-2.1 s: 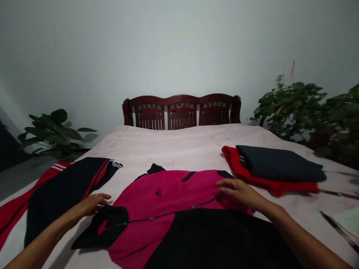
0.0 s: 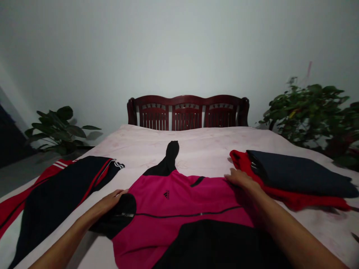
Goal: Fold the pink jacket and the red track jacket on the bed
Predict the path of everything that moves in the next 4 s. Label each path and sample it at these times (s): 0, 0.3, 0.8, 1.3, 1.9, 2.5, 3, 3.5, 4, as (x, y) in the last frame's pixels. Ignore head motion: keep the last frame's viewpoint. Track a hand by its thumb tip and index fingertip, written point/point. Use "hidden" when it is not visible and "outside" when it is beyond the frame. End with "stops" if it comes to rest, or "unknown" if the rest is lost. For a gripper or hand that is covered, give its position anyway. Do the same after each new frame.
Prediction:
pink and black jacket: (188, 217) (186, 218) (193, 217) (194, 228) (185, 205) (195, 227) (200, 234) (198, 233) (198, 238)
left hand: (128, 189)/(127, 190) (120, 208)/(123, 195) (129, 247)/(132, 228) (137, 236)/(138, 237) (139, 239)/(142, 212) outside/(128, 263) outside outside (123, 239)/(129, 228)
right hand: (226, 173)/(228, 172) (236, 176)/(235, 174) (258, 218)/(253, 215) (315, 265)/(298, 251) (262, 216)/(256, 212) (298, 251)/(285, 234) (311, 267)/(301, 246) outside (233, 202)/(232, 203)

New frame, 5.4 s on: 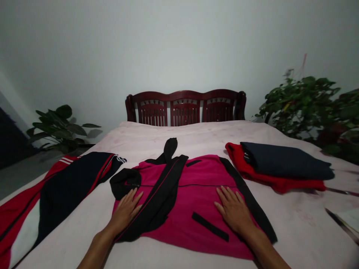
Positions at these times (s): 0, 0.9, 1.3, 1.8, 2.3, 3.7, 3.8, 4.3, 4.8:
left hand: (140, 205)/(142, 194) (118, 206)/(120, 206) (119, 208)/(122, 206) (114, 210)/(119, 206) (131, 243)/(128, 220) (131, 210)/(129, 201) (134, 213)/(129, 199) (129, 214)/(133, 204) (127, 209)/(131, 198)
right hand: (217, 204)/(216, 190) (225, 210)/(219, 197) (225, 212)/(220, 199) (225, 210)/(221, 200) (225, 210)/(221, 200) (222, 199)/(222, 196) (220, 197)/(218, 195) (183, 179)/(175, 172) (184, 158)/(179, 158)

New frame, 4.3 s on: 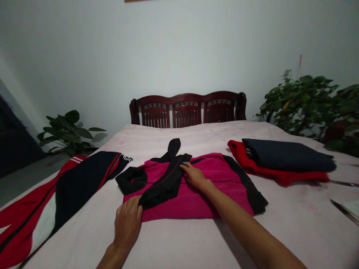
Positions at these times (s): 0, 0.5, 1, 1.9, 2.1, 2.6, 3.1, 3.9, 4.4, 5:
pink and black jacket: (191, 188) (190, 187) (189, 187) (188, 186) (190, 187) (190, 198) (192, 207) (189, 204) (188, 204) (192, 210)
left hand: (139, 204)/(142, 195) (137, 199)/(140, 190) (139, 208)/(145, 193) (134, 202)/(141, 192) (137, 214)/(145, 200) (126, 221)/(137, 220) (168, 211)/(169, 199) (153, 174)/(154, 171) (150, 174)/(148, 170) (151, 184)/(151, 185)
right hand: (188, 173)/(180, 167) (189, 153)/(185, 153) (228, 187)/(217, 174) (257, 219)/(241, 199) (251, 220)/(235, 203) (260, 223)/(243, 214) (221, 191)/(214, 180) (220, 163)/(218, 161) (214, 167)/(214, 165) (227, 179)/(227, 181)

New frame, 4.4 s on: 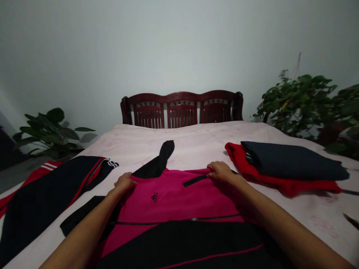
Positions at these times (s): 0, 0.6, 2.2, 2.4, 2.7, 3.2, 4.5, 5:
pink and black jacket: (179, 220) (182, 234) (179, 228) (179, 229) (178, 238) (179, 237) (183, 238) (185, 233)
left hand: (136, 183)/(134, 178) (133, 200)/(134, 199) (152, 189)/(151, 186) (145, 187)/(145, 191) (143, 199)/(143, 201) (142, 202)/(143, 203) (134, 233)/(140, 233) (136, 221)/(139, 222)
right hand: (210, 174)/(211, 172) (225, 192)/(226, 195) (185, 176)/(184, 174) (203, 169)/(200, 171) (221, 209)/(225, 213) unknown

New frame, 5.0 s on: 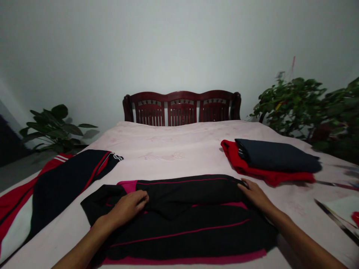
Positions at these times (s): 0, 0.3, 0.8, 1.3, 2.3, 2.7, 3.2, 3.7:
pink and black jacket: (182, 214) (182, 214) (181, 212) (182, 205) (181, 206) (179, 205) stops
left hand: (142, 201)/(145, 203) (134, 188)/(130, 179) (131, 177)/(125, 181) (137, 173)/(134, 171) (166, 196)/(169, 195) stops

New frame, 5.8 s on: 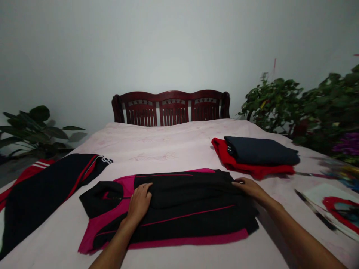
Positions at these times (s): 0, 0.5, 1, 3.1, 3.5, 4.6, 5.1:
pink and black jacket: (170, 207) (169, 207) (169, 207) (151, 210) (151, 210) (166, 213) (178, 213)
left hand: (147, 192)/(151, 183) (194, 205)/(201, 198) (187, 206)/(196, 199) (176, 183)/(171, 194) (175, 175)/(174, 177) unknown
right hand: (231, 179)/(233, 183) (228, 174)/(228, 170) (228, 173)/(230, 172) (199, 187)/(194, 184) (197, 189)/(193, 180) (197, 180)/(190, 175) (178, 194)/(170, 187)

